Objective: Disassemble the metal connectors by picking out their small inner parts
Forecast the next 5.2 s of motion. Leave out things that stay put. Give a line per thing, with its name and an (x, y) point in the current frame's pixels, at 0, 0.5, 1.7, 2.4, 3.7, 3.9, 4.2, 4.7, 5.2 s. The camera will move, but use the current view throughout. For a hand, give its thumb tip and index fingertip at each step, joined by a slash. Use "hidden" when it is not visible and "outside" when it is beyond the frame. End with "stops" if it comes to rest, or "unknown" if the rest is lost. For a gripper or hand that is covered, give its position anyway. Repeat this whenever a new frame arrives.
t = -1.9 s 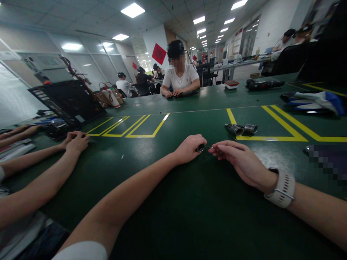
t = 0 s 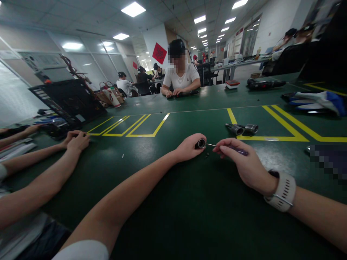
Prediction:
purple-handled screwdriver: (229, 149) (219, 155) (225, 149) (223, 149) (229, 143) (229, 144) (229, 146) (231, 144) (230, 150)
cylindrical metal connector: (201, 144) (200, 147) (199, 148) (200, 147) (202, 154) (199, 146) (195, 139) (199, 147) (188, 132)
left hand: (204, 148)/(206, 144) (205, 151)/(203, 149) (203, 149)/(204, 150) (202, 149)/(203, 149) (212, 168)/(210, 155) (212, 156)/(203, 146) (207, 144)/(198, 138) (210, 155)/(202, 144) (195, 132)/(194, 130)
right hand: (221, 147)/(216, 146) (212, 157)/(207, 153) (217, 148)/(213, 149) (222, 146)/(221, 149) (219, 142)/(217, 141) (221, 142)/(218, 139) (222, 141)/(216, 141) (222, 141)/(217, 139) (221, 142)/(219, 151)

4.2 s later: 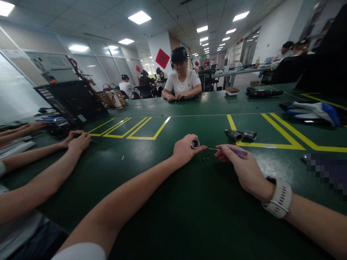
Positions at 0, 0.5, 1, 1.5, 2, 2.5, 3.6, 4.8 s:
purple-handled screwdriver: (229, 152) (231, 150) (229, 156) (232, 158) (233, 157) (234, 154) (219, 157) (226, 155)
cylindrical metal connector: (195, 144) (199, 152) (188, 136) (194, 139) (195, 140) (196, 141) (200, 145) (198, 145)
left hand: (207, 149)/(198, 143) (210, 160)/(202, 149) (195, 137)/(194, 135) (198, 140)/(197, 135) (198, 141)/(197, 133) (198, 145)/(197, 133) (203, 147)/(203, 138) (199, 144)/(200, 138)
right hand: (222, 147)/(216, 146) (222, 147)/(217, 144) (221, 148)/(218, 157) (222, 149)/(220, 159) (227, 147)/(227, 159) (228, 146)/(226, 156) (214, 159)/(208, 157) (221, 149)/(220, 157)

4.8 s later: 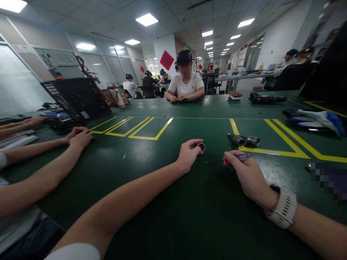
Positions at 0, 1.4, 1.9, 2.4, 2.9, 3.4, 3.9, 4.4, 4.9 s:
purple-handled screwdriver: (230, 159) (222, 162) (222, 161) (230, 160) (230, 165) (224, 160) (219, 164) stops
right hand: (225, 153)/(223, 161) (216, 163)/(211, 160) (217, 162)/(212, 160) (223, 154)/(221, 161) (221, 159)/(222, 171) (219, 160)/(215, 161) (215, 166)/(207, 164) (213, 169)/(204, 166) (216, 169)/(208, 167)

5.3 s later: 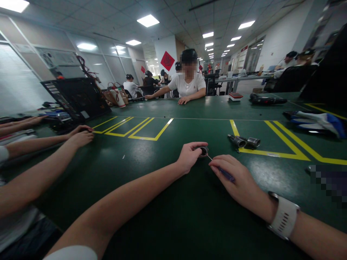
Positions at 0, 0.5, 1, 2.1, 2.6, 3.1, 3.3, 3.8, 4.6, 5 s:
purple-handled screwdriver: (219, 168) (225, 164) (227, 163) (227, 164) (226, 164) (226, 164) (232, 165) (204, 160) (246, 175) (244, 175)
cylindrical metal connector: (203, 151) (205, 149) (205, 146) (203, 146) (197, 146) (198, 142) (199, 146) (187, 137) (197, 158) (199, 163)
left hand: (204, 151)/(209, 145) (203, 157)/(213, 147) (201, 157)/(216, 150) (207, 156)/(208, 149) (205, 155)/(205, 151) (207, 154)/(206, 151) (202, 145)/(201, 142) (186, 132)/(186, 133) (194, 158)/(195, 151) (196, 165)/(198, 155)
right hand: (215, 169)/(208, 167) (219, 164)/(215, 166) (219, 162)/(216, 165) (219, 163)/(217, 166) (219, 163)/(216, 166) (218, 163)/(216, 166) (221, 161)/(218, 165) (200, 165)/(196, 162) (236, 168)/(235, 181) (233, 169)/(234, 182)

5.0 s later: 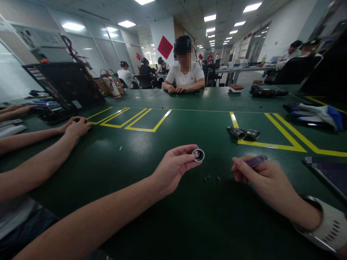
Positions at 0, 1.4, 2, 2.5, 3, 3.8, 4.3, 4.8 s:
purple-handled screwdriver: (244, 166) (226, 205) (222, 207) (239, 168) (235, 184) (228, 204) (224, 211) (236, 172)
cylindrical metal connector: (198, 155) (200, 167) (199, 166) (196, 163) (197, 162) (200, 167) (199, 168) (195, 161)
left hand: (195, 156)/(197, 147) (205, 170)/(204, 159) (203, 167)/(201, 161) (197, 165)/(198, 154) (199, 166)/(200, 153) (205, 169)/(205, 159) (204, 168)/(204, 159) (198, 166)/(199, 154)
right hand: (233, 160)/(233, 173) (229, 201)/(209, 200) (224, 204)/(212, 207) (231, 160)/(228, 170) (225, 182)/(223, 188) (224, 199)/(214, 202) (223, 202)/(210, 203) (228, 166)/(224, 176)

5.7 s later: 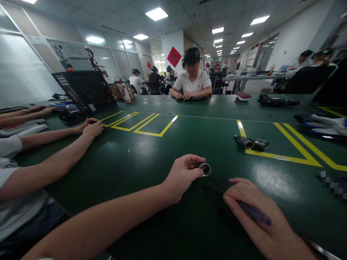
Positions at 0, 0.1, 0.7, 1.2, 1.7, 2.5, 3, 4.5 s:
purple-handled screwdriver: (239, 203) (247, 209) (238, 207) (235, 211) (235, 214) (245, 221) (244, 190) (248, 142)
cylindrical metal connector: (204, 170) (204, 169) (208, 174) (206, 175) (207, 176) (206, 175) (226, 185) (280, 140)
left hand: (207, 173)/(206, 161) (207, 172)/(206, 160) (210, 176)/(212, 166) (208, 175)/(212, 167) (208, 174)/(213, 167) (209, 174)/(213, 168) (232, 201)/(227, 170) (223, 190)/(224, 177)
right hand: (232, 202)/(226, 206) (235, 206)/(226, 203) (231, 207)/(220, 196) (229, 209)/(216, 199) (229, 212)/(216, 200) (235, 219)/(218, 208) (242, 193)/(228, 184) (238, 145)/(238, 139)

